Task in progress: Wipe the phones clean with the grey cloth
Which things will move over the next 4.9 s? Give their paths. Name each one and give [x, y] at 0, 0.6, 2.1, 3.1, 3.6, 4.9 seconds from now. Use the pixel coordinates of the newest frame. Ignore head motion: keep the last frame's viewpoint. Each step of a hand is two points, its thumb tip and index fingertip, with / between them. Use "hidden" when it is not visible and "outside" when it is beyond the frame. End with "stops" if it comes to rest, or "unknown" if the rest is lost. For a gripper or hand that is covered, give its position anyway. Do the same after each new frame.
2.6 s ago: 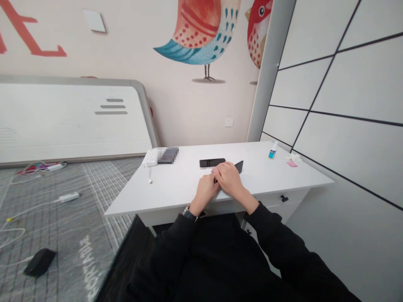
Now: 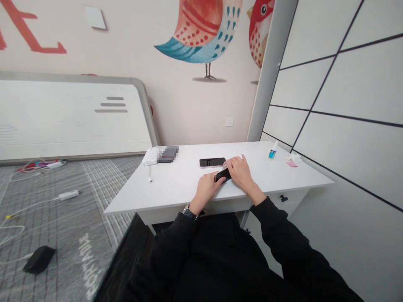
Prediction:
white smartphone: [224, 174] [224, 175] [223, 176] [238, 168] [239, 167] [223, 176]
grey cloth: hidden [228, 170] [224, 170] [215, 178] [217, 177] [223, 171]
right hand: [228, 162]/[223, 167] [227, 162]/[225, 166] [226, 164]/[225, 161] [212, 175]/[211, 169] [214, 171]/[214, 166] [229, 163]/[223, 165]

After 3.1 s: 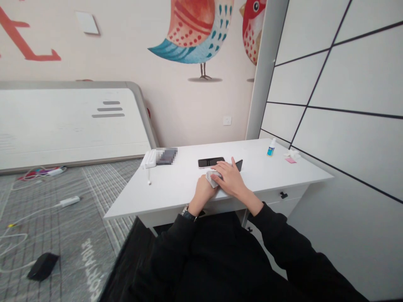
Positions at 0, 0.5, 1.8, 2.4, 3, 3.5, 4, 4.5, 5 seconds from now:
white smartphone: [237, 167] [238, 166] [222, 176] [223, 174] [223, 175] [238, 167] [219, 177] [222, 173] [220, 169]
grey cloth: [213, 178] [215, 177] [222, 171] [226, 168] [225, 169] [213, 178] [219, 173] [227, 167] [228, 159]
left hand: [221, 181]/[217, 176] [221, 181]/[217, 177] [223, 180]/[218, 178] [224, 181]/[219, 178] [224, 181]/[219, 178] [222, 180]/[218, 177] [223, 180]/[219, 177] [224, 175]/[222, 173] [225, 169]/[221, 164]
right hand: [210, 175]/[209, 170] [211, 172]/[212, 167] [226, 162]/[221, 165] [222, 165]/[225, 161] [222, 165]/[225, 165] [215, 169]/[212, 173] [222, 165]/[217, 169] [231, 158]/[221, 167] [235, 155]/[215, 159]

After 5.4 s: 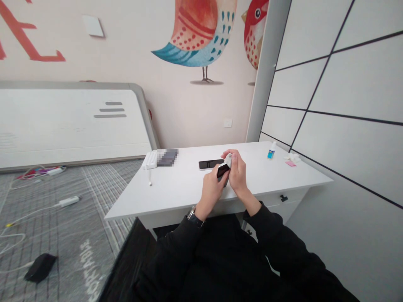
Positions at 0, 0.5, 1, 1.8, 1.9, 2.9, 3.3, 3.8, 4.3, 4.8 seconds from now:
white smartphone: [223, 169] [216, 180] [219, 175] [219, 177] [219, 174] [219, 177] [219, 177] [219, 177] [230, 177] [230, 186]
grey cloth: [228, 160] [211, 171] [214, 163] [213, 164] [214, 163] [217, 164] [216, 165] [219, 167] [237, 172] [231, 177]
left hand: [229, 171]/[225, 169] [227, 176]/[223, 175] [225, 175]/[222, 175] [225, 176]/[222, 176] [225, 176]/[222, 175] [226, 176]/[223, 176] [225, 176]/[222, 177] [227, 179]/[224, 177] [232, 185]/[230, 178] [231, 194]/[229, 182]
right hand: [236, 155]/[224, 157] [215, 162]/[209, 165] [212, 160]/[216, 162] [213, 160]/[208, 159] [211, 161]/[212, 153] [214, 162]/[209, 161] [214, 162]/[209, 161] [219, 165]/[211, 168] [246, 167]/[235, 171] [230, 175]/[232, 171]

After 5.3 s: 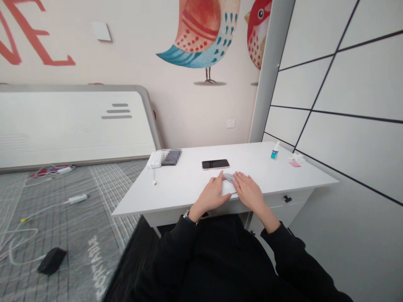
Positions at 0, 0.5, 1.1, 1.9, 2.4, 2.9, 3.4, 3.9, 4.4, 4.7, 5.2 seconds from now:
white smartphone: [229, 187] [233, 184] [231, 188] [230, 187] [232, 187] [232, 186] [232, 187] [231, 186] [237, 184] [232, 186] [232, 186]
grey cloth: [230, 178] [228, 182] [236, 179] [233, 181] [238, 180] [239, 177] [238, 176] [232, 179] [226, 183] [238, 176] [238, 177]
left hand: [233, 193]/[229, 177] [231, 192]/[227, 173] [229, 198]/[221, 170] stops
right hand: [233, 182]/[232, 175] [229, 191]/[226, 180] [234, 189]/[232, 178] [232, 193]/[230, 180] [236, 189]/[235, 177] [237, 183]/[238, 173] [234, 185]/[238, 174] [225, 192]/[228, 177] [218, 201]/[224, 181] [235, 185]/[238, 174] [235, 185]/[238, 174]

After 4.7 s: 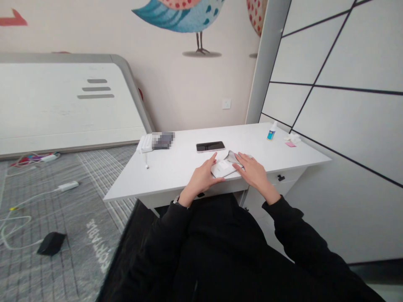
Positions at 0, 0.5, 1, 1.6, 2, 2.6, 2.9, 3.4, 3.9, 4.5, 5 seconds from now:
grey cloth: [233, 158] [233, 158] [230, 158] [219, 164] [225, 160] [217, 169] [225, 160] [218, 165] [218, 167] [230, 155] [235, 156]
right hand: [230, 166]/[232, 156] [230, 166]/[233, 155] [225, 169]/[230, 157] [211, 186]/[216, 166] [217, 178]/[221, 161] [211, 189]/[212, 170] [217, 180]/[222, 162] [213, 187]/[215, 167] [209, 189]/[211, 168] [226, 169]/[229, 158] [222, 171]/[228, 157]

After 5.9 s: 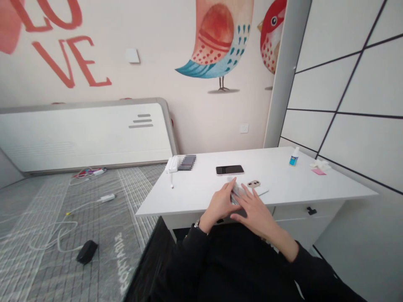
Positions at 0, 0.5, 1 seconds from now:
grey cloth: [236, 190] [240, 192] [253, 180]
right hand: [234, 212]/[235, 191] [237, 210]/[237, 189] [242, 203]/[245, 182]

